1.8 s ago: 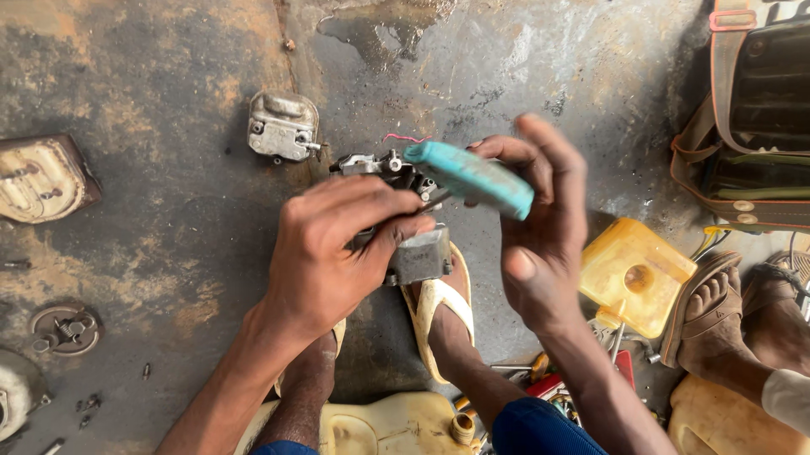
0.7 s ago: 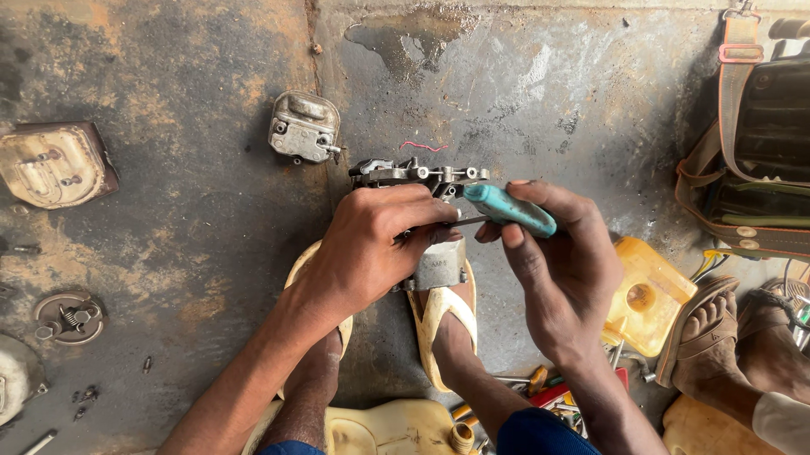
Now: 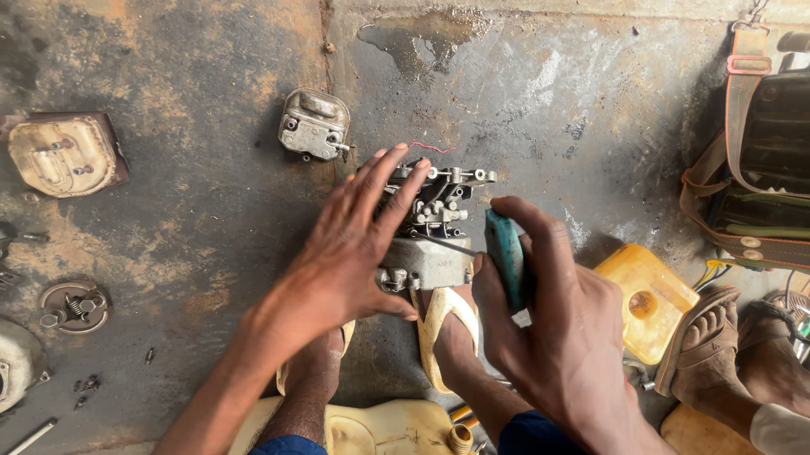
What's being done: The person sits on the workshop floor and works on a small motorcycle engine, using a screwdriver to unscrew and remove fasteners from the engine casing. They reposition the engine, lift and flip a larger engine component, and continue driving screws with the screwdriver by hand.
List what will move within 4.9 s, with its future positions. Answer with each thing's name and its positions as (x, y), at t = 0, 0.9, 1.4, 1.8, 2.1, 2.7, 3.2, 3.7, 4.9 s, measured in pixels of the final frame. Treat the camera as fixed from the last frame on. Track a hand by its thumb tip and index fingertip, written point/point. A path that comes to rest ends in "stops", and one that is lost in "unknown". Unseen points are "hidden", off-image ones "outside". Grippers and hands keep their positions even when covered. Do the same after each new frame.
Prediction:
teal T-handle screwdriver: (501, 258) (495, 238) (499, 235) (501, 233) (485, 229) (479, 244) (513, 244) (506, 245) (512, 248)
left hand: (421, 313)/(423, 157) (434, 289)/(421, 159) (430, 279)/(424, 161) (429, 279)/(423, 160) (426, 283)/(423, 161) (433, 282)/(426, 160) (423, 299)/(425, 163) (457, 271)/(484, 243) (441, 249)/(457, 234)
right hand: (488, 269)/(511, 209) (483, 223)/(499, 228) (489, 222)/(500, 221) (493, 218)/(499, 218) (485, 220)/(487, 219) (446, 215)/(488, 218) (469, 247)/(504, 189) (535, 295)/(501, 288) (454, 253)/(461, 226)

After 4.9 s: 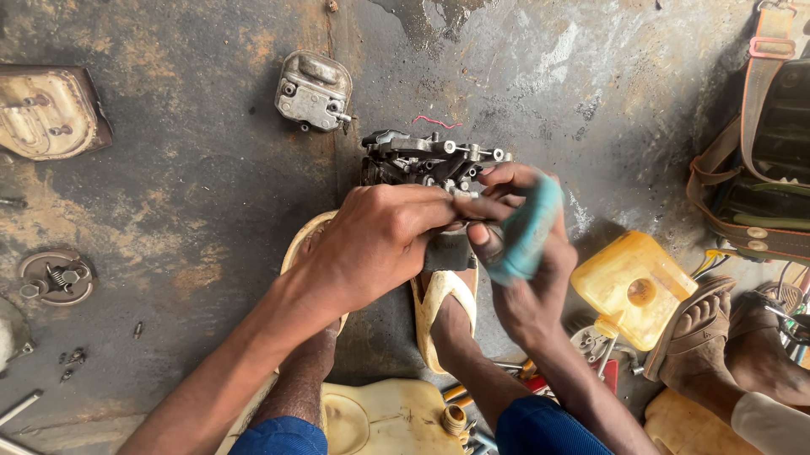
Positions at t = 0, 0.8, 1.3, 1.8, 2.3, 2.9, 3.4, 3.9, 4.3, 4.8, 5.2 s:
teal T-handle screwdriver: (523, 229) (525, 231) (519, 226) (522, 225) (533, 234) (522, 246) (530, 241) (533, 229) (532, 241) (518, 230) (481, 247)
left hand: (447, 228)/(465, 213) (466, 230)/(454, 208) (460, 226)/(455, 204) (461, 228)/(450, 209) (458, 232)/(453, 207) (460, 238)/(463, 218) (450, 234)/(458, 215) (456, 231)/(454, 209) (451, 229)/(459, 212) (440, 238)/(445, 214) (429, 237)/(449, 212)
right hand: (461, 232)/(469, 204) (460, 232)/(469, 185) (462, 230)/(462, 176) (468, 229)/(460, 169) (468, 229)/(464, 164) (466, 236)/(473, 158) (462, 244)/(485, 160) (462, 240)/(474, 173) (468, 243)/(477, 171) (452, 238)/(468, 169) (436, 245)/(463, 179)

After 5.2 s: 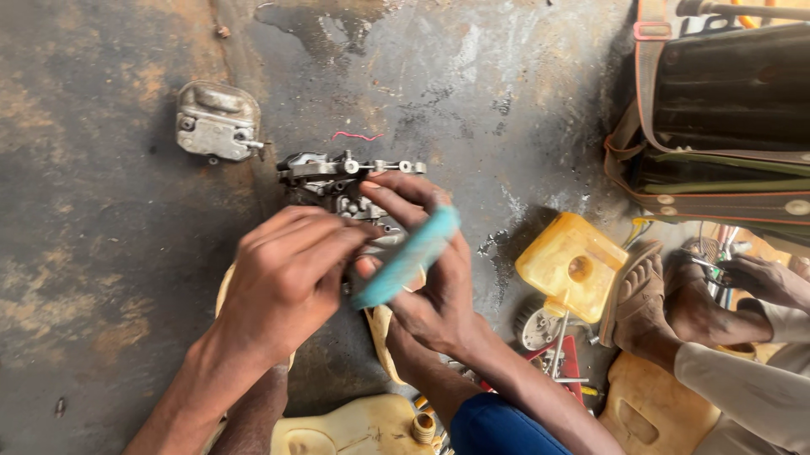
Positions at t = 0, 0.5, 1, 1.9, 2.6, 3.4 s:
teal T-handle screwdriver: (404, 258) (395, 250) (381, 252) (388, 256) (480, 238) (424, 214)
left hand: (352, 255)/(365, 228) (338, 262)/(354, 228) (349, 261)/(348, 231) (355, 253)/(349, 229) (326, 200)/(331, 180) (338, 198)/(324, 199)
right hand: (354, 265)/(371, 193) (348, 273)/(363, 201) (344, 276)/(361, 202) (350, 259)/(359, 189) (430, 238)/(406, 217) (432, 226)/(436, 230)

